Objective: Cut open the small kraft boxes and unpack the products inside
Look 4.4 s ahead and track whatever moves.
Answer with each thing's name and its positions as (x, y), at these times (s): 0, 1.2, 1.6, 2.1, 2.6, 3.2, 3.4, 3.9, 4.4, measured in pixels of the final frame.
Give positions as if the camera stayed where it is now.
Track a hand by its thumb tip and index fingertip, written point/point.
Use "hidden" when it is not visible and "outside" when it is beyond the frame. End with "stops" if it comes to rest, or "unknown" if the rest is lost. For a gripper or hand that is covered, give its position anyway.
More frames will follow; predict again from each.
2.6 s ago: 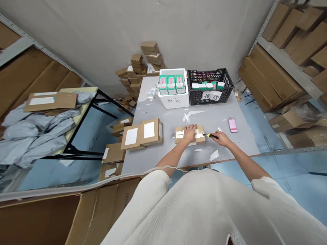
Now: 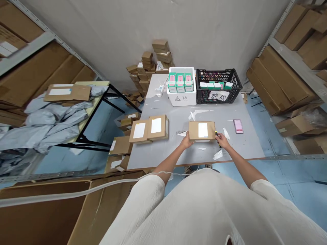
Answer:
black and yellow utility knife: (218, 136) (213, 125) (202, 126) (199, 125) (198, 125) (201, 126) (205, 126) (219, 126) (230, 126)
right hand: (215, 135)/(216, 135) (214, 127)/(213, 125) (202, 128)/(200, 128) (200, 128)/(199, 128) (199, 127)/(199, 128) (202, 127)/(203, 128) (207, 126)/(207, 128) (220, 127)/(219, 128) (232, 127)/(230, 127)

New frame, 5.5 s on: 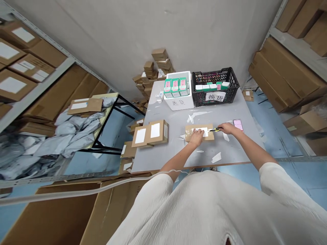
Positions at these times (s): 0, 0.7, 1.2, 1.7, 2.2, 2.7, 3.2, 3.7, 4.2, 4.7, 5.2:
black and yellow utility knife: (217, 129) (226, 134) (219, 133) (219, 132) (220, 132) (214, 128) (209, 124) (213, 128) (215, 129) (216, 130) (217, 135)
left hand: (201, 141)/(203, 133) (203, 134)/(203, 127) (202, 131)/(203, 124) (201, 129)/(202, 124) (201, 130)/(202, 125) (201, 131)/(203, 125) (200, 140)/(199, 130) (196, 136)/(196, 128) (204, 135)/(200, 128) (205, 144)/(209, 131) (206, 142)/(209, 131)
right hand: (220, 130)/(219, 131) (223, 133)/(224, 134) (221, 135)/(217, 132) stops

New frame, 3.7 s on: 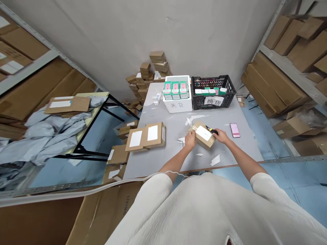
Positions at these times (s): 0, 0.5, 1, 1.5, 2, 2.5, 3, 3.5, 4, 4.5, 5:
black and yellow utility knife: (213, 131) (214, 132) (216, 133) (217, 138) (221, 135) (220, 138) (222, 141) (224, 139) (221, 140) (218, 140) (223, 135)
left hand: (196, 139)/(196, 131) (204, 137)/(199, 131) (204, 147)/(208, 133) (206, 144)/(209, 134) (206, 145)/(208, 137) (206, 146)/(208, 138) (205, 146)/(208, 138) (207, 141)/(208, 131) (203, 136)/(204, 131) stops

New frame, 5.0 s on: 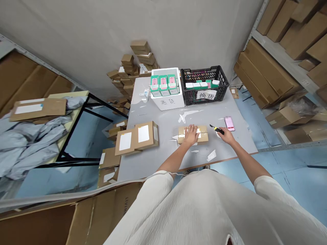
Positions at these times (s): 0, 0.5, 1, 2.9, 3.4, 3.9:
black and yellow utility knife: (218, 130) (215, 130) (217, 136) (218, 142) stops
left hand: (198, 132)/(198, 127) (190, 141)/(187, 132) (189, 143)/(187, 135) (184, 140)/(186, 137) (187, 145)/(192, 137) (185, 146)/(182, 126)
right hand: (219, 132)/(218, 128) (213, 133)/(214, 131) (216, 140)/(218, 139) (201, 126)/(202, 124) (197, 134)/(202, 123) (202, 132)/(204, 122)

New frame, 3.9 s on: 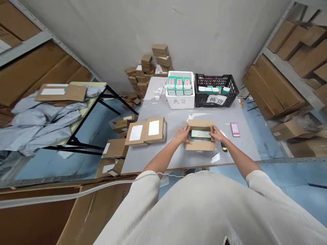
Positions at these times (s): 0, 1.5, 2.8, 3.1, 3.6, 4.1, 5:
small kraft box with white label: (200, 135) (201, 134) (201, 135) (200, 135) (200, 135) (200, 134) (194, 124)
green and white product carton: (200, 135) (200, 135) (222, 112) (228, 119) (219, 133) (220, 131) (214, 135)
left hand: (191, 144)/(191, 126) (195, 144)/(190, 125) (193, 144)/(189, 125) (192, 145)/(189, 125) (192, 145)/(189, 127) (191, 145)/(189, 133) (180, 127)/(181, 124)
right hand: (209, 133)/(211, 124) (199, 139)/(196, 132) (219, 116)/(224, 109) (226, 120)/(232, 116) (217, 136)/(222, 131) (218, 128)/(221, 125) (207, 124)/(206, 120)

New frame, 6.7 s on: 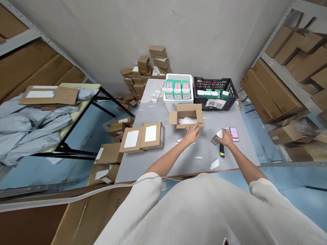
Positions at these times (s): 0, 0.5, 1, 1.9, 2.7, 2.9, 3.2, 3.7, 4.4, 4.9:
green and white product carton: (218, 137) (205, 143) (198, 145) (197, 146) (197, 146) (197, 146) (197, 146) (197, 146) (196, 146) (199, 149)
cream bottle with silver cap: hidden hidden hidden hidden hidden hidden (197, 145) (198, 144) (197, 142) (199, 136)
left hand: (198, 133)/(202, 128) (203, 148)/(204, 135) (195, 150)/(196, 140) (197, 151)/(194, 135) (197, 151)/(200, 140) (197, 150)/(200, 142) (197, 151)/(196, 145) (196, 150)/(194, 148) (196, 150)/(196, 136) (200, 146)/(196, 135)
right hand: (217, 136)/(220, 129) (207, 147)/(206, 138) (198, 150)/(196, 139) (201, 140)/(200, 138) (202, 143)/(198, 137) (205, 142)/(201, 139) (203, 143)/(199, 144) (198, 145)/(198, 143) (198, 144)/(199, 140) (203, 129)/(206, 123)

